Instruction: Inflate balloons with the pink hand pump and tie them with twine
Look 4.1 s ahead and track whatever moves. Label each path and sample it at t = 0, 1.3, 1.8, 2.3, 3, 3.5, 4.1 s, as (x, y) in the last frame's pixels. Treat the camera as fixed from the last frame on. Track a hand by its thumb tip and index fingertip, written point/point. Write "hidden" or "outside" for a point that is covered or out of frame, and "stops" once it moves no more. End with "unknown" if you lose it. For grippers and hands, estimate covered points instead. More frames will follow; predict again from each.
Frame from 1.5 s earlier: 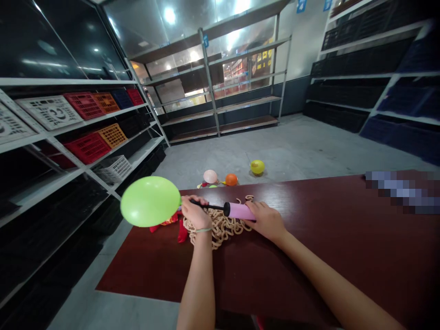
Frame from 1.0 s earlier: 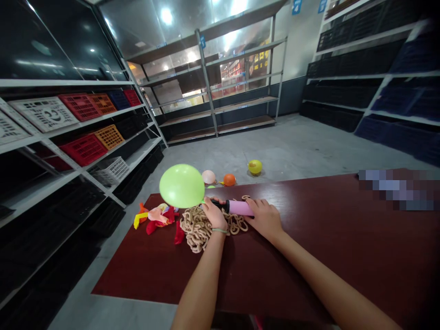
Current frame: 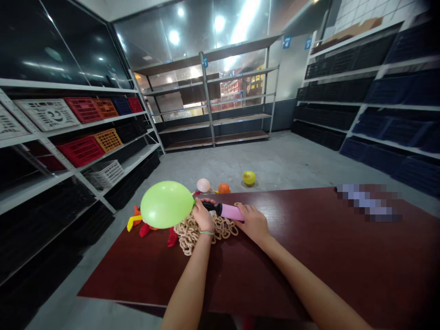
green balloon: (167, 204) (169, 185) (165, 186) (198, 180) (229, 191) (242, 195) (253, 191)
left hand: (197, 197)/(203, 202) (194, 199)/(200, 212) (192, 198)/(197, 210) (207, 204)/(206, 214) (229, 220)/(227, 229) (233, 220)/(230, 230) (228, 212)/(227, 217)
right hand: (234, 218)/(236, 205) (239, 218)/(238, 204) (236, 227)/(235, 214) (236, 224)/(235, 211) (235, 219)/(223, 215) (235, 218)/(225, 210) (243, 215)/(234, 207)

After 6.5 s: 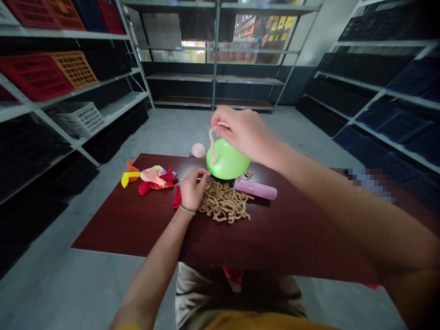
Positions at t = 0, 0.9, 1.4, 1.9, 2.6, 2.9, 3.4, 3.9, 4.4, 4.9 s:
green balloon: (228, 158) (202, 145) (200, 143) (204, 152) (204, 159) (203, 158) stops
short piece of beige twine: (212, 140) (198, 161) (197, 170) (201, 168) (198, 162) (200, 161) (192, 167) (195, 168) (192, 165) (197, 168)
left hand: (209, 174)/(209, 174) (185, 164)/(187, 167) (187, 165)/(187, 169) (195, 169)/(193, 170) (194, 168)/(196, 165) (198, 168)/(199, 168) (204, 174)/(202, 178) (194, 166)/(202, 175) (199, 166)/(198, 169) (204, 171)/(202, 172)
right hand: (217, 126)/(213, 126) (210, 166)/(202, 170) (205, 174)/(202, 175) (211, 171)/(210, 174) (210, 159)/(205, 162) (209, 155)/(208, 159) (190, 162)/(200, 170) (206, 159)/(206, 164) (214, 164)/(211, 167) (206, 165)/(202, 167)

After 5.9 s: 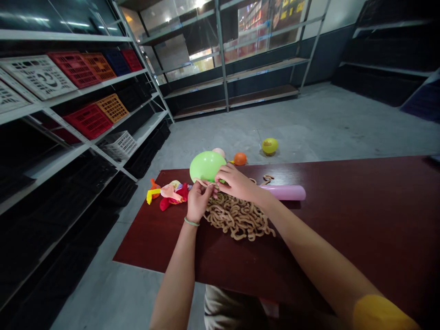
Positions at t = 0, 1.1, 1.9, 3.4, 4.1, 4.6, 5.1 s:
green balloon: (208, 169) (195, 162) (199, 162) (215, 168) (217, 169) (211, 170) (212, 166)
left hand: (214, 185)/(211, 186) (209, 188)/(207, 189) (210, 187)/(209, 188) (209, 184)/(209, 184) (212, 185)/(214, 188) (205, 180)/(204, 184) (203, 180)/(203, 184)
right hand: (217, 183)/(218, 185) (213, 185)/(210, 186) (217, 184)/(217, 187) (213, 182)/(212, 184) (216, 179)/(212, 180) (221, 176)/(222, 179) (224, 171)/(224, 174)

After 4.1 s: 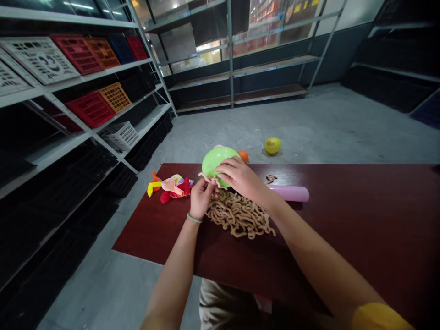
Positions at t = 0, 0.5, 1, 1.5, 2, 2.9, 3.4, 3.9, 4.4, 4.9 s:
green balloon: (220, 165) (213, 166) (215, 163) (224, 141) (246, 137) hidden hidden hidden (224, 163) (224, 163)
pink hand pump: (280, 192) (280, 192) (280, 192) (271, 194) (272, 193) (254, 201) (263, 191) (265, 185) (259, 190) (258, 191)
short piece of beige twine: (210, 180) (209, 178) (208, 176) (231, 162) hidden hidden hidden hidden hidden hidden
red balloon: hidden hidden hidden (195, 209) (195, 209) (196, 213) (219, 191) (224, 168) (212, 172) (213, 169)
left hand: (215, 181)/(216, 184) (207, 176)/(205, 180) (205, 175)/(205, 179) (236, 164)/(231, 163) (242, 165)/(239, 161) (194, 205)/(197, 204) (209, 187)/(210, 186) (216, 173)/(217, 168) (208, 172)/(209, 171) (209, 169)/(210, 168)
right hand: (219, 175)/(215, 176) (224, 172)/(224, 176) (227, 168)/(227, 170) (276, 189)/(271, 182) (274, 199)/(267, 183) (264, 206)/(260, 189) (268, 199)/(269, 181) (269, 197)/(271, 178) (268, 200)/(266, 184) (267, 200)/(266, 183)

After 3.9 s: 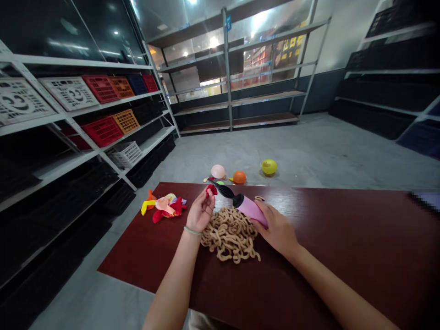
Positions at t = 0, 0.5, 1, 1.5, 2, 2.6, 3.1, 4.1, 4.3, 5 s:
red balloon: (212, 190) (201, 193) (201, 190) (203, 190) (203, 189) (200, 188) (197, 188) (181, 149) (204, 161) (204, 159)
left hand: (206, 194)/(207, 189) (199, 192)/(200, 192) (199, 190)/(201, 189) (202, 190)/(200, 188) (209, 191)/(200, 189) (208, 191)/(213, 190) (201, 186)/(209, 192) (191, 155)/(193, 162) (215, 169)/(216, 176) (215, 169)/(216, 176)
right hand: (254, 219)/(255, 200) (253, 223)/(251, 206) (253, 223)/(251, 205) (253, 222)/(251, 205) (253, 221)/(252, 205) (251, 222)/(250, 205) (250, 223)/(249, 207) (248, 223)/(249, 209) (252, 220)/(254, 208) (252, 220)/(254, 208)

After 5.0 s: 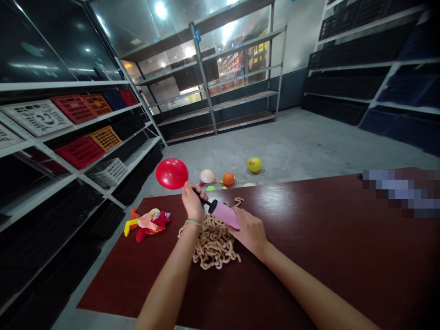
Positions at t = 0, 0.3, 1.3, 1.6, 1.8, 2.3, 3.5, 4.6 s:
red balloon: (172, 174) (156, 174) (163, 174) (155, 173) (131, 176) (155, 184) (154, 202) (163, 193)
left hand: (188, 180)/(190, 186) (177, 179)/(178, 186) (188, 182)/(191, 188) (181, 182)/(183, 186) (163, 179)/(163, 183) (181, 191)/(182, 195) (179, 200)/(182, 205) (188, 199)/(195, 206)

